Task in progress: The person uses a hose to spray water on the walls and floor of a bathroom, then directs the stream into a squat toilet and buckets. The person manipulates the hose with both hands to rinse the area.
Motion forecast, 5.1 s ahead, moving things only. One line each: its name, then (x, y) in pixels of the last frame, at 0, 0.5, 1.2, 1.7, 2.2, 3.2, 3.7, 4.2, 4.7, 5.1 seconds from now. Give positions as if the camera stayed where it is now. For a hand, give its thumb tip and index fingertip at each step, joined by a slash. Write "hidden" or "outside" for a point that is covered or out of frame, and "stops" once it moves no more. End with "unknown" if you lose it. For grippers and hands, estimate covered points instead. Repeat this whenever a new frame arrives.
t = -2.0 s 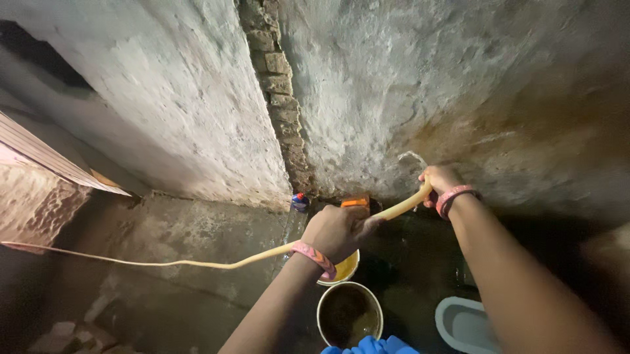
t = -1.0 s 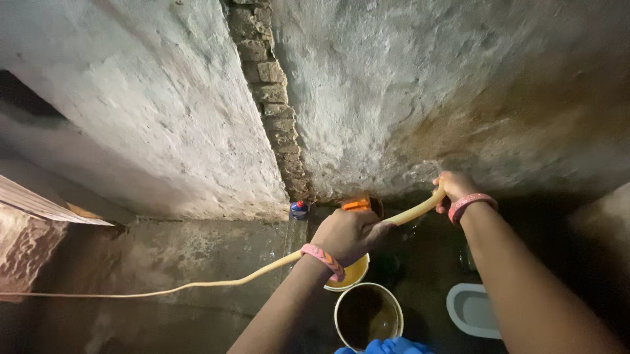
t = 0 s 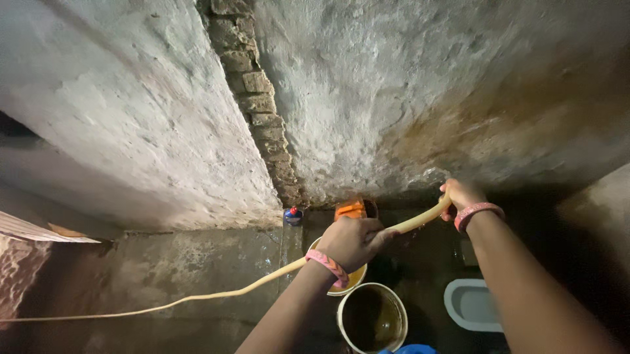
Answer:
yellow hose: (291, 266) (288, 269) (295, 272) (310, 272) (328, 275) (332, 307) (332, 307) (335, 307) (319, 323) (324, 320)
left hand: (393, 235)/(381, 235) (392, 234)/(376, 238) (404, 237)/(387, 243) (429, 246)/(409, 251) (455, 251)/(435, 253) (445, 275)/(427, 279) (449, 274)/(432, 273) (447, 271)/(429, 276) (422, 282)/(406, 283) (426, 282)/(410, 287)
right hand: (446, 184)/(444, 189) (441, 181)/(439, 186) (445, 181)/(443, 185) (468, 186)/(462, 193) (480, 191)/(473, 197) (439, 191)/(435, 197) (445, 193)/(442, 197) (449, 191)/(444, 195) (423, 195)/(418, 199) (430, 197)/(428, 202)

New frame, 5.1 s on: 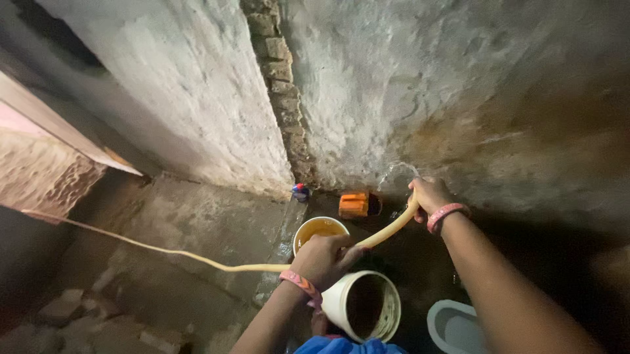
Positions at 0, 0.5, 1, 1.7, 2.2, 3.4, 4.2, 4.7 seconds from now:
yellow hose: (272, 267) (276, 258) (269, 255) (274, 250) (272, 245) (286, 254) (287, 243) (288, 238)
left hand: (363, 250)/(352, 254) (368, 245)/(356, 248) (357, 242)/(348, 246) (362, 237)/(353, 242) (363, 230)/(351, 236) (377, 239)/(368, 242) (382, 229)/(371, 233) (385, 222)/(374, 226)
right hand: (413, 184)/(411, 189) (425, 185)/(422, 191) (423, 186)/(419, 190) (436, 187)/(432, 191) (424, 179)/(421, 183) (435, 183)/(430, 188) (445, 184)/(441, 189) (458, 182)/(455, 187)

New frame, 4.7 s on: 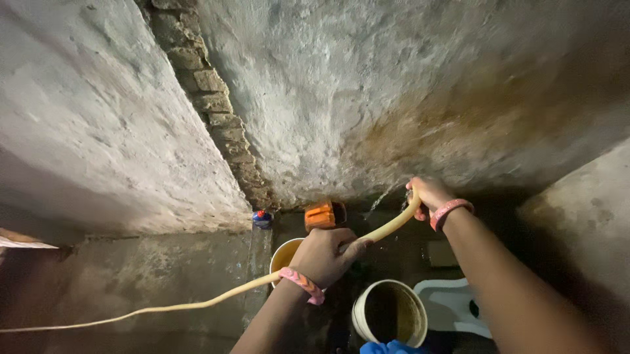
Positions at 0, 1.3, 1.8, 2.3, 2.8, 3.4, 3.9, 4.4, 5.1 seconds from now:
yellow hose: (266, 279) (276, 270) (284, 277) (272, 266) (262, 269) (252, 283) (246, 276) (246, 282) (273, 278)
left hand: (367, 243)/(355, 247) (382, 239)/(370, 237) (393, 255)/(386, 248) (377, 239)/(366, 238) (366, 236)/(351, 237) (353, 235)/(346, 230) (349, 221)/(335, 230) (344, 238)/(340, 225) (374, 246)/(371, 246)
right hand: (411, 183)/(409, 188) (425, 191)/(423, 197) (432, 205)/(430, 211) (426, 190)/(427, 195) (416, 155)/(412, 161) (398, 109)/(391, 118) (394, 102)/(387, 111) (393, 146)/(392, 154) (412, 183)/(407, 193)

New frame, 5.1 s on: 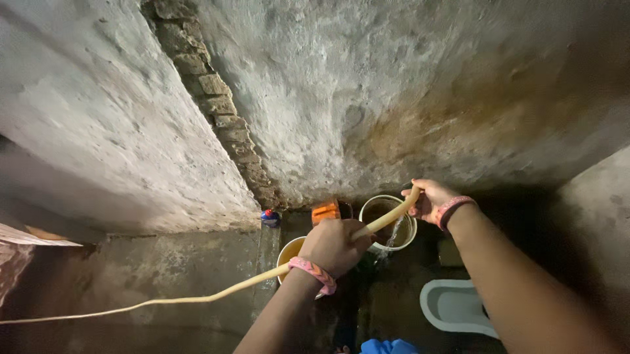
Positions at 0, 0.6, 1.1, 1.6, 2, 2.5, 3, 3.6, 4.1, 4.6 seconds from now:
yellow hose: (276, 271) (277, 286) (286, 274) (293, 255) (290, 257) (298, 267) (301, 267) (297, 266) stops
left hand: (370, 238)/(367, 239) (375, 252)/(370, 253) (376, 235)/(368, 235) (379, 220)/(373, 216) (380, 214)/(373, 210) (393, 219)/(386, 215) (390, 222)/(390, 212) (383, 224)/(382, 214) (382, 222)/(374, 220) (375, 225)/(371, 220)
right hand: (415, 179)/(410, 189) (408, 184)/(401, 196) (433, 204)/(429, 213) (405, 171)/(402, 179) (394, 173)/(394, 173) (400, 186)/(400, 185) (400, 188)/(400, 188) (399, 188)/(400, 187) (396, 186)/(397, 184) (394, 185)/(393, 180)

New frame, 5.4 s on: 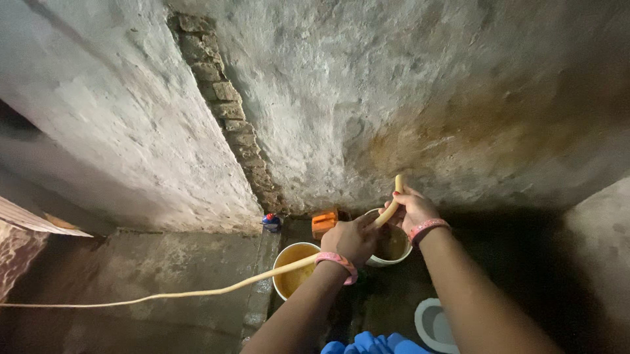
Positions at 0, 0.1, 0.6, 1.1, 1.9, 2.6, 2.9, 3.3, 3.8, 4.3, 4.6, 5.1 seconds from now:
left hand: (375, 229)/(378, 213) (376, 230)/(380, 214) (377, 221)/(372, 227) (383, 224)/(377, 221) (385, 225)/(379, 223) (386, 224)/(381, 221) (385, 224)/(382, 221) (385, 224)/(382, 221) (385, 225)/(380, 224) (386, 226)/(382, 224) (387, 230)/(384, 227) (386, 239)/(378, 243)
right hand: (396, 194)/(393, 186) (398, 194)/(395, 185) (400, 191)/(399, 185) (402, 193)/(404, 179) (403, 194)/(406, 180) (404, 193)/(408, 179) (405, 194)/(413, 180) (404, 196)/(409, 182) (403, 196)/(407, 182) (405, 195)/(409, 180) (406, 197)/(411, 179) (405, 206)/(408, 187)

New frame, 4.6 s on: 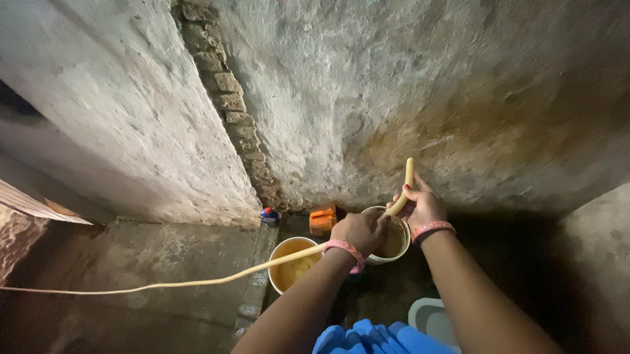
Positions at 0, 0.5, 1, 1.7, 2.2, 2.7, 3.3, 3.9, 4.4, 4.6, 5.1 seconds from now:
left hand: (387, 219)/(384, 216) (386, 228)/(378, 232) (386, 231)/(377, 234) (388, 229)/(379, 232) (388, 232)/(380, 236) (388, 234)/(379, 236) (387, 231)/(378, 235) (386, 227)/(378, 230) (387, 227)/(381, 228) (385, 229)/(381, 228) (386, 229)/(378, 232)
right hand: (406, 188)/(411, 171) (405, 197)/(408, 179) (406, 200)/(410, 182) (409, 200)/(414, 182) stops

